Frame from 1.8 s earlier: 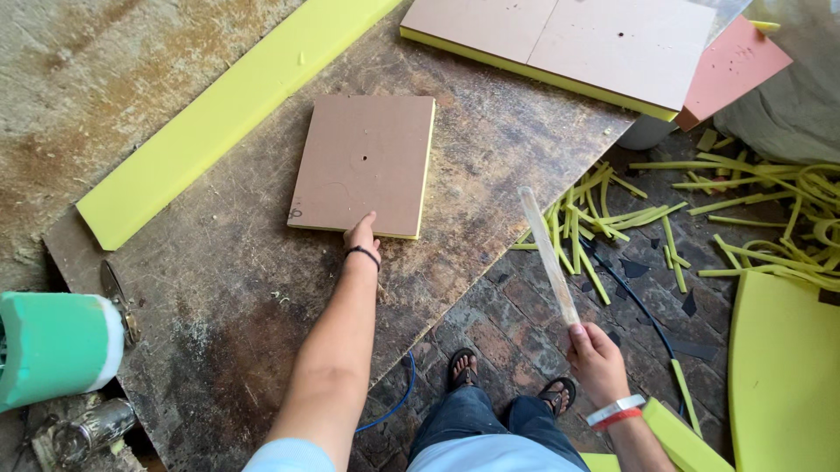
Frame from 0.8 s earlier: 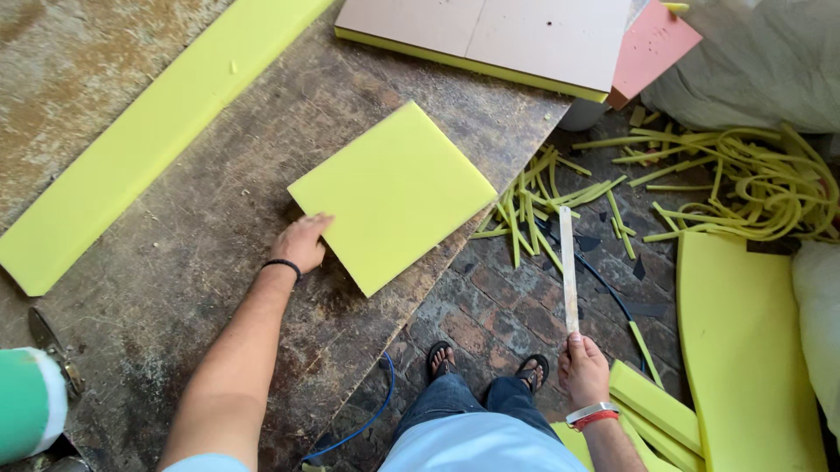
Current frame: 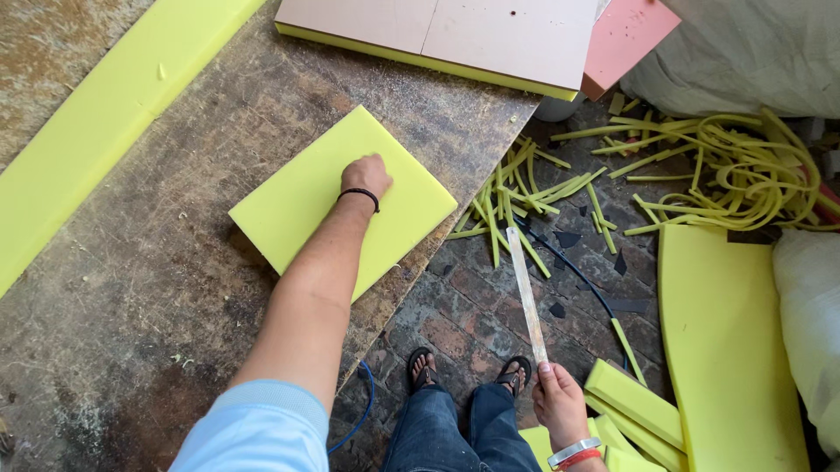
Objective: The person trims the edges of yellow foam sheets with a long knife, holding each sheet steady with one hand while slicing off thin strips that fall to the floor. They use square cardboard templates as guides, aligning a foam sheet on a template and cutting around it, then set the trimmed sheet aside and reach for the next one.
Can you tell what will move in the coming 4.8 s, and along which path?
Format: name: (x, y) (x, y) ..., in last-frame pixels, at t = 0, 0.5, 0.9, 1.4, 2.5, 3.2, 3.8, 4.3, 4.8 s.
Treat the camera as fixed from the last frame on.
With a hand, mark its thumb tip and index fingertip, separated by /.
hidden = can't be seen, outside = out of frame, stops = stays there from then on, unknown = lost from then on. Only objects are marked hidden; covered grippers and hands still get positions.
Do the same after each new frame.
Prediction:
long knife: (528, 299) (542, 296) (520, 258) (464, 173) (432, 263) (453, 312) (493, 176) (472, 210) (439, 288)
yellow foam square with brown backing: (344, 207) (339, 210) (370, 222) (366, 219) (371, 215) (366, 225) (390, 228) stops
left hand: (383, 173)/(375, 169) (426, 179)/(402, 161) (433, 238)/(420, 201) (413, 220)/(399, 182) (414, 213)/(402, 177) (411, 198)/(372, 178) (444, 201)/(439, 163) (441, 200)/(434, 163) (444, 194)/(437, 160)
right hand: (546, 366)/(538, 380) (556, 361)/(548, 376) (534, 318)/(527, 329) (464, 241)/(459, 254) (435, 318)/(430, 333) (451, 370)/(445, 381) (484, 244)/(476, 259) (462, 267)/(454, 281) (438, 334)/(432, 348)

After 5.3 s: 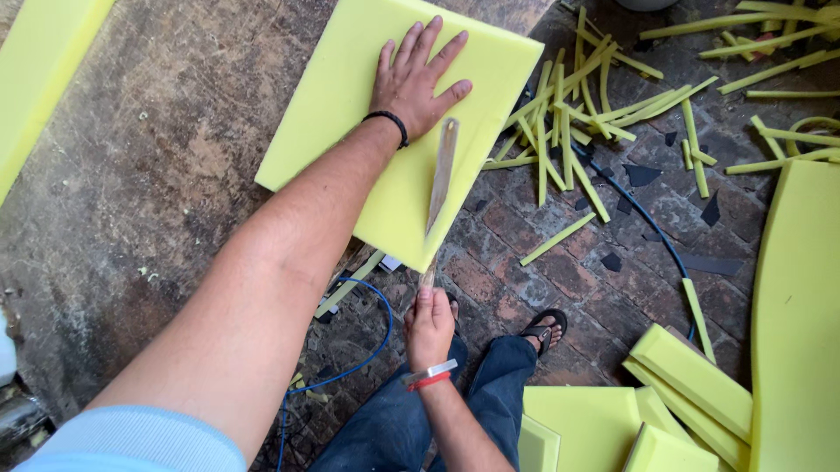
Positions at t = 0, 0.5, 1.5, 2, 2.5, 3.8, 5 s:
long knife: (438, 199) (542, 204) (465, 212) (453, 195) (425, 254) (508, 106) (418, 219)
yellow foam square with brown backing: (396, 125) (381, 162) (381, 144) (390, 133) (384, 142) (377, 145) (393, 134)
left hand: (468, 86)/(462, 36) (453, 153)/(458, 99) (452, 120)/(446, 61) (457, 112)/(452, 56) (456, 105)/(441, 52) (465, 97)/(458, 51) (465, 68)/(454, 13)
right hand: (418, 313)/(408, 332) (513, 291)/(502, 302) (446, 271)/(436, 280) (430, 292)/(419, 309) (409, 340)/(399, 352) (473, 198)/(458, 215) (385, 314)/(373, 330)

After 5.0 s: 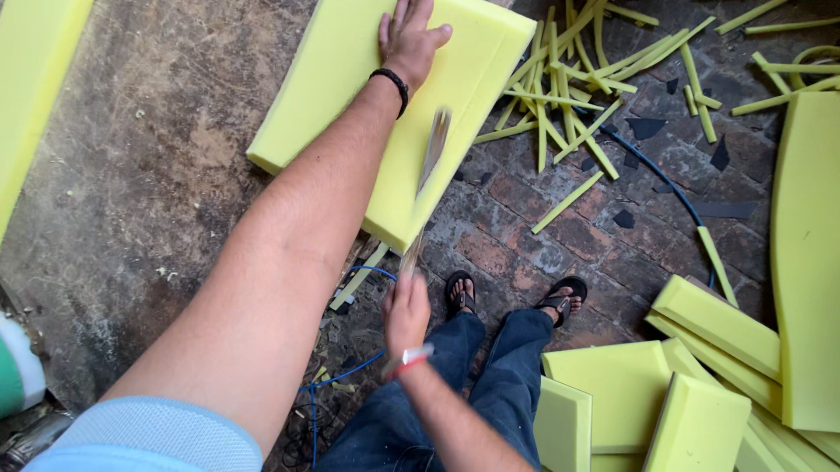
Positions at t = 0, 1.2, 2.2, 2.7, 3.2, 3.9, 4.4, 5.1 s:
long knife: (425, 190) (757, 316) outside outside outside outside outside outside
yellow foam square with brown backing: (390, 105) (414, 73) (650, 427) stops
left hand: (458, 22)/outside (414, 184)/(419, 182) (548, 361)/(543, 332) (488, 211)/(480, 201) (442, 54)/(454, 57) outside outside outside
right hand: (403, 290)/(393, 308) (683, 398)/(657, 403) outside outside (752, 51)/(728, 83) outside outside outside

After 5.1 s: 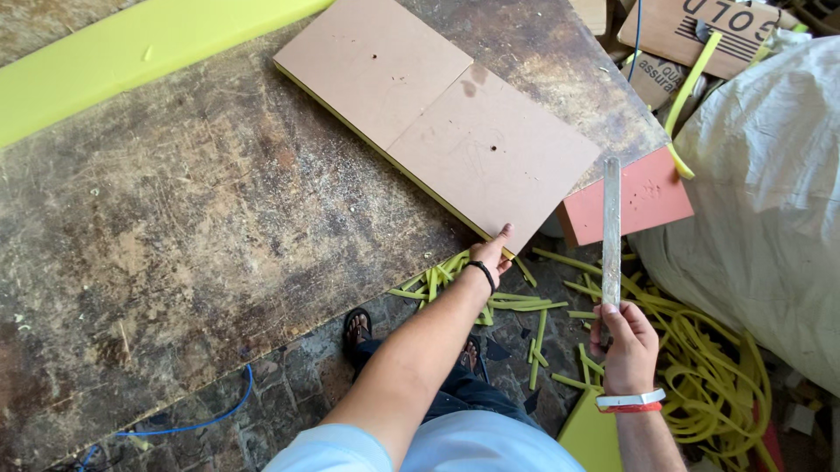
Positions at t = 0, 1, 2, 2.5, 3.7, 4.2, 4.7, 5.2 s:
long knife: (612, 236) (221, 207) (292, 231) (350, 243) (236, 188) (205, 207) (251, 136) (204, 210)
yellow foam square with brown backing: (493, 152) (221, 298) (214, 291) (201, 288) (105, 320) outside (217, 216) (237, 225)
yellow foam square with brown backing: (374, 63) (251, 143) (237, 142) (237, 142) (216, 170) (193, 243) (294, 225) (294, 225)
left hand: (516, 220)/(509, 234) (232, 278)/(189, 273) (219, 277)/(174, 273) (183, 361)/(139, 386) (63, 417)/(75, 410) outside (290, 282)/(250, 249) (177, 276)/(180, 273)
right hand: (609, 306)/(600, 311) (274, 234)/(252, 210) (349, 251)/(329, 238) (405, 253)/(390, 238) (246, 233)/(270, 230) (242, 263)/(247, 264) (287, 215)/(293, 214) (259, 252)/(255, 231)

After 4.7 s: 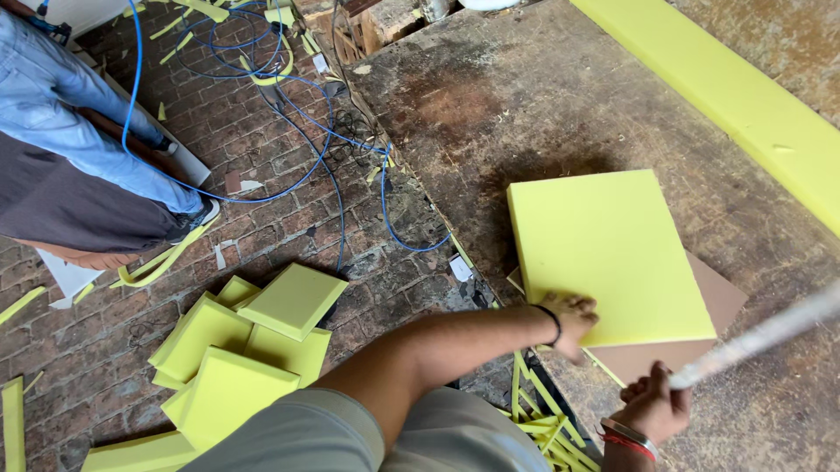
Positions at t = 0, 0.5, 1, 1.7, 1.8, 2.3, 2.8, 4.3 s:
long knife: (761, 333) (629, 266) (647, 317) outside outside outside (570, 433) (479, 369)
yellow foam square with brown backing: (606, 258) (602, 273) (591, 298) (617, 322) (626, 341) (579, 328) (575, 327) (585, 341)
left hand: (573, 367)/(596, 315) (557, 252)/(559, 253) (586, 248)/(583, 243) (646, 381)/(672, 375) (642, 399)/(644, 397) (591, 404)/(633, 405) (586, 393)/(627, 395) (604, 422)/(643, 420)
right hand: (655, 364)/(658, 371) (594, 324)/(612, 312) (604, 360)/(617, 355) outside outside outside/(489, 466) (509, 418)/(494, 409) (416, 348)/(405, 336)

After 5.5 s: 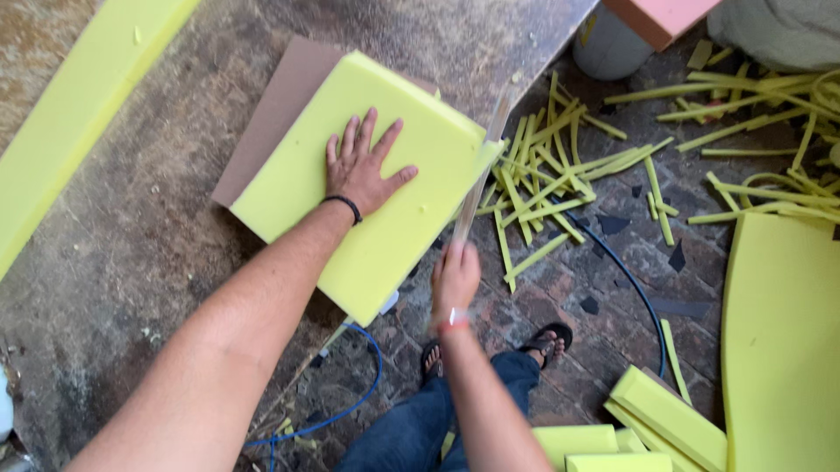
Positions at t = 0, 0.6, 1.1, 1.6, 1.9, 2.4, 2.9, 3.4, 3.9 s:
long knife: (483, 168) (443, 209) (402, 296) (457, 294) (509, 224) (454, 175) (416, 255) (401, 260) (434, 255)
yellow foam square with brown backing: (362, 186) (370, 176) (375, 164) (364, 176) (335, 210) (336, 196) (336, 192) (338, 185) (342, 193)
left hand: (415, 172)/(398, 121) (418, 160)/(400, 113) (424, 136)/(401, 92) (404, 136)/(363, 101) (400, 217)/(409, 170) (403, 174)/(395, 128) (404, 172)/(396, 125) (407, 164)/(399, 119) (401, 151)/(378, 111)
right hand: (454, 247)/(441, 259) (421, 289)/(408, 305) (392, 346)/(379, 356) (433, 362)/(418, 372) (484, 304)/(473, 314) (440, 249)/(427, 263) (410, 302)/(400, 318) (390, 335)/(381, 350) (419, 348)/(408, 359)

